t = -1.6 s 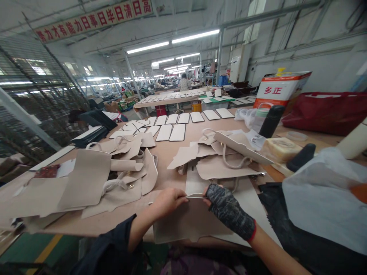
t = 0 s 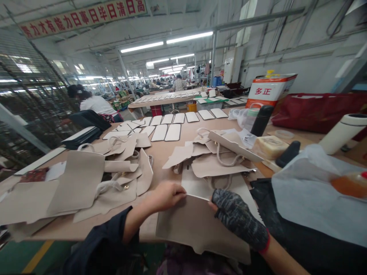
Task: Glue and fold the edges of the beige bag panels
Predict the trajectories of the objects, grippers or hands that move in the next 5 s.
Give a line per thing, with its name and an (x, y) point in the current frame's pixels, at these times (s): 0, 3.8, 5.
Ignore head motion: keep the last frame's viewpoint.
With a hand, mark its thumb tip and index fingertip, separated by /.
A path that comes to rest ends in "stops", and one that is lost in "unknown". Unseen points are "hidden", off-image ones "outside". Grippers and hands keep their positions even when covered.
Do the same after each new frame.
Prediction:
beige bag panel with handle: (179, 156) (174, 154) (179, 182)
left hand: (185, 198)/(188, 200) (180, 169)/(180, 161) (188, 185)/(184, 192)
right hand: (210, 202)/(212, 208) (213, 175)/(215, 172) (185, 185)/(187, 187)

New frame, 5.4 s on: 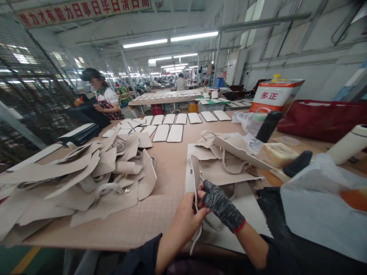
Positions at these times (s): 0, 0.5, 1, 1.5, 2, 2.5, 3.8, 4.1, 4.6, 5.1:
beige bag panel with handle: (196, 197) (198, 200) (200, 210) (196, 204) (199, 216) (205, 227) (213, 222) (211, 223) (207, 221) (208, 222)
left hand: (207, 210)/(201, 204) (198, 193)/(200, 205) (205, 196)/(200, 202) (192, 194)/(190, 202) (196, 198)/(196, 209) (200, 201)/(201, 214) (189, 202)/(192, 204) (197, 205)/(196, 209) (191, 201)/(190, 207) (202, 203)/(205, 203)
right hand: (196, 191)/(200, 192) (200, 188)/(201, 191) (201, 196)/(204, 197) (203, 194)/(204, 198) (209, 189)/(207, 182) (204, 219)/(202, 200) (216, 201)/(212, 202) (212, 204)/(208, 204) (229, 203)/(221, 195) (227, 198)/(222, 198)

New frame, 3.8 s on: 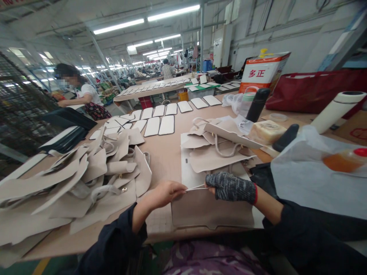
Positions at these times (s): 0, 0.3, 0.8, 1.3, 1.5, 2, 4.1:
left hand: (184, 193)/(188, 194) (192, 194)/(192, 198) (186, 191)/(187, 197) (198, 192)/(201, 190) (201, 190)/(203, 191) (198, 184)/(198, 188) (180, 196)/(182, 194)
right hand: (211, 187)/(207, 189) (207, 191)/(204, 191) (223, 187)/(215, 181) (221, 182)/(216, 183) (213, 189)/(212, 187) (225, 185)/(222, 179) unknown

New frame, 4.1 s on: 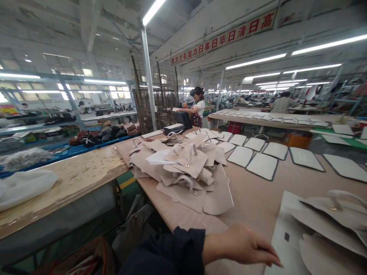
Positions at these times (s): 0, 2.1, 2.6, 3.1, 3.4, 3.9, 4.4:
beige bag panel with handle: hidden hidden outside (275, 269) outside outside outside
left hand: (283, 271)/(283, 271) (191, 169)/(186, 168) outside/(294, 228) (249, 205)/(255, 214) outside outside (296, 270)/(291, 273)

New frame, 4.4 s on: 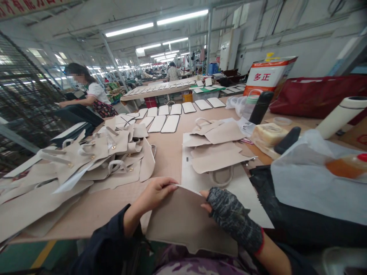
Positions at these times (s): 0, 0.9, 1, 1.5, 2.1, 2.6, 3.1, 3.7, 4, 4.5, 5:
beige bag panel with handle: (186, 220) (190, 211) (190, 212) (189, 213) (193, 216) (199, 208) (204, 207) (200, 206) (199, 206) (199, 208) (200, 210)
left hand: (176, 185)/(178, 187) (198, 192)/(193, 195) (198, 191)/(192, 195) (193, 188)/(190, 195) (194, 185)/(190, 192) (184, 186)/(189, 181) (186, 187)/(191, 187) (187, 188)/(192, 191) (188, 184)/(192, 189) (198, 189)/(202, 190) (197, 188)/(199, 188)
right hand: (206, 202)/(203, 196) (195, 185)/(197, 192) (194, 186)/(196, 191) (192, 189)/(196, 194) (191, 199)/(192, 188) (212, 193)/(207, 193) unknown

